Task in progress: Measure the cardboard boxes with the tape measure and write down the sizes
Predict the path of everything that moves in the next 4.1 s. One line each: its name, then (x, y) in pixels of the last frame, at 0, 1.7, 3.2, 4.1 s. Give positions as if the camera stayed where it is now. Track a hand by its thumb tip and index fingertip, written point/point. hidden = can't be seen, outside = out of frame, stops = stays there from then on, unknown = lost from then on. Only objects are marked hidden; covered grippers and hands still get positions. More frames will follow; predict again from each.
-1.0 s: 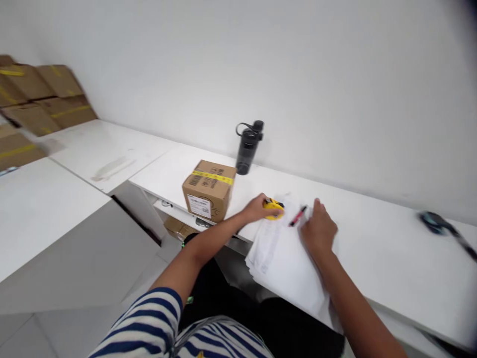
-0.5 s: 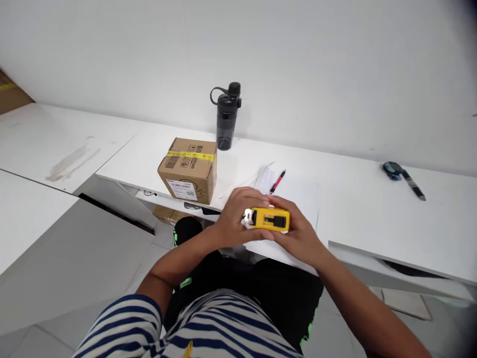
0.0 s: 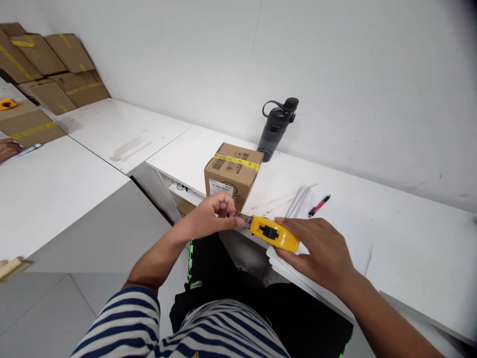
yellow tape measure: (274, 234) (286, 167) (232, 181) (283, 160)
small cardboard box with yellow tape and white label: (233, 175) (233, 175) (233, 175) (240, 182)
left hand: (244, 224)/(233, 213) (225, 157)/(219, 160) (257, 151)/(251, 151) (255, 165)/(255, 149)
right hand: (278, 240)/(275, 222) (284, 176)/(291, 151) (215, 187)/(240, 164) (275, 170)/(295, 142)

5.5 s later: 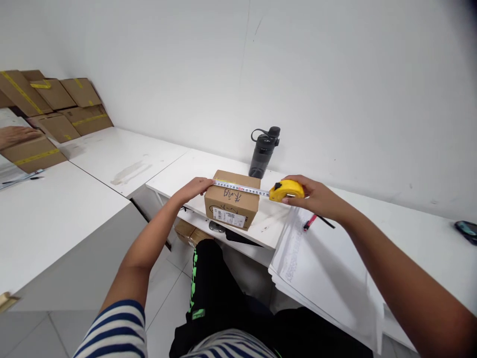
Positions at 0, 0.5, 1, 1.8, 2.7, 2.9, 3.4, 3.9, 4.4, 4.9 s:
yellow tape measure: (287, 190) (281, 186) (274, 211) (259, 217) (303, 230) (303, 213) (289, 208) (292, 212) stops
red and black pen: (310, 222) (310, 222) (310, 222) (310, 222) (310, 222) (325, 212) (355, 229) (345, 225) stops
left hand: (215, 180)/(209, 190) (213, 179)/(204, 188) (260, 195)/(249, 211) (255, 200)/(245, 212) (308, 230)/(304, 226) (308, 212)/(301, 210) (291, 200)/(287, 202) (295, 206)/(289, 207) stops
right hand: (283, 198)/(281, 181) (278, 195)/(275, 179) (267, 223)/(273, 195) (250, 222)/(267, 195) (352, 222)/(323, 213) (330, 210)/(322, 202) (327, 213)/(314, 222) (314, 218)/(318, 232) stops

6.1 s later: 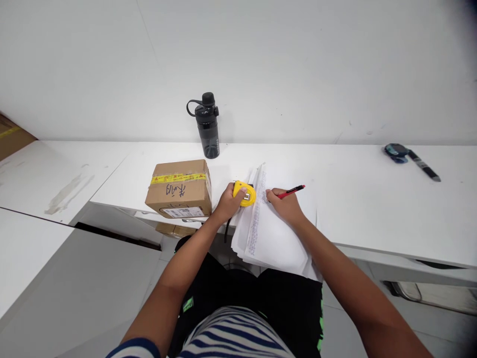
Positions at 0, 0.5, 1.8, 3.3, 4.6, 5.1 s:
yellow tape measure: (244, 194) (243, 194) (204, 192) (180, 214) (187, 162) (155, 179)
red and black pen: (287, 193) (273, 192) (247, 208) stops
small cardboard box with yellow tape and white label: (180, 189) (180, 189) (180, 189) (180, 189) (175, 198) (173, 193)
left hand: (244, 188)/(242, 189) (243, 188)/(240, 189) (130, 194)/(134, 206) (187, 165)/(186, 174) (147, 204)/(148, 192) (131, 174)/(137, 193)
right hand: (265, 192)/(271, 204) (273, 187)/(273, 178) (210, 202)/(210, 172) (155, 228)/(172, 206) (177, 167)/(194, 149) (160, 192)/(151, 157)

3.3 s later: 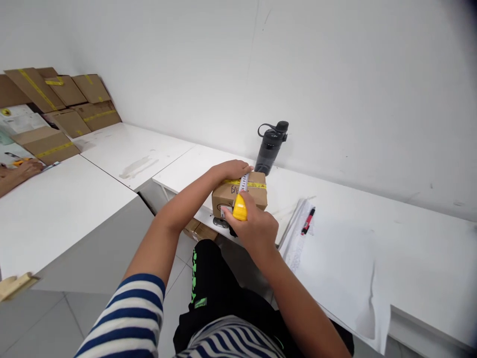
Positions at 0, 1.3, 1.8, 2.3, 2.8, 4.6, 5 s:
yellow tape measure: (240, 207) (271, 166) (249, 170) (275, 178) (275, 172) (298, 224) (298, 219)
red and black pen: (308, 221) (308, 221) (308, 221) (308, 221) (308, 221) (357, 236) (351, 232)
small cardboard box with yellow tape and white label: (239, 195) (234, 193) (234, 187) stops
left hand: (255, 169)/(246, 177) (209, 190)/(208, 181) (237, 161)/(227, 176) (219, 169)/(211, 179) (214, 162)/(206, 175) (302, 223)/(294, 223) (302, 224)/(297, 219)
right hand: (228, 208)/(244, 197) (266, 167)/(277, 157) (247, 181)/(248, 153) (275, 184)/(269, 165) (279, 181)/(276, 157) (331, 216)/(321, 224) (321, 217)/(326, 234)

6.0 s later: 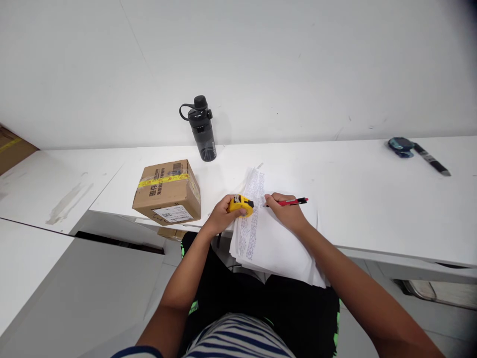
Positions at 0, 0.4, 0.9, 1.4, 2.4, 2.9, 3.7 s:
yellow tape measure: (241, 206) (241, 205) (240, 205) (241, 210) (180, 248) (205, 180) (171, 247)
red and black pen: (287, 203) (288, 202) (288, 201) (294, 204) (266, 195) stops
left hand: (245, 210)/(242, 200) (246, 210)/(242, 201) (246, 211)/(241, 200) (248, 218)/(242, 206) (152, 274)/(155, 252) (129, 195)/(128, 208) (147, 160)/(150, 169)
right hand: (265, 196)/(269, 209) (266, 197)/(268, 209) (267, 195)/(271, 209) (271, 193)/(271, 202) (189, 257)/(179, 233) (211, 185)/(211, 168) (147, 274)/(148, 246)

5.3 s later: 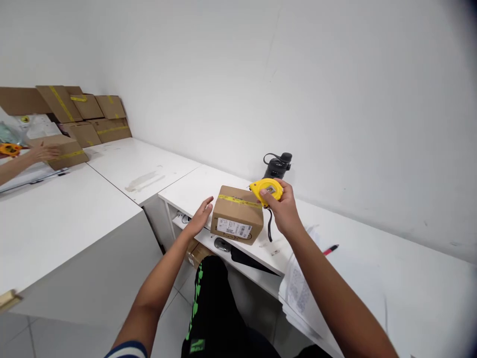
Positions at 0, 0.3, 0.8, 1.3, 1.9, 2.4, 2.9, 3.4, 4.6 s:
yellow tape measure: (267, 191) (246, 190) (280, 206) (284, 210) (312, 291) (308, 254) (308, 247) stops
red and black pen: (329, 251) (329, 251) (329, 251) (329, 251) (329, 251) (329, 246) (368, 268) (358, 266) (361, 267)
left hand: (212, 200)/(215, 199) (229, 186)/(230, 198) (222, 195)/(214, 200) (220, 193)/(209, 201) (307, 294)/(305, 274) (314, 252)/(302, 247) (315, 251)/(299, 239) stops
right hand: (262, 191)/(273, 182) (245, 202)/(247, 179) (279, 209)/(276, 193) (288, 221)/(287, 200) (306, 310)/(319, 279) (347, 250)/(334, 238) (346, 248)/(332, 258) (332, 251)/(333, 266) (334, 252)/(340, 269)

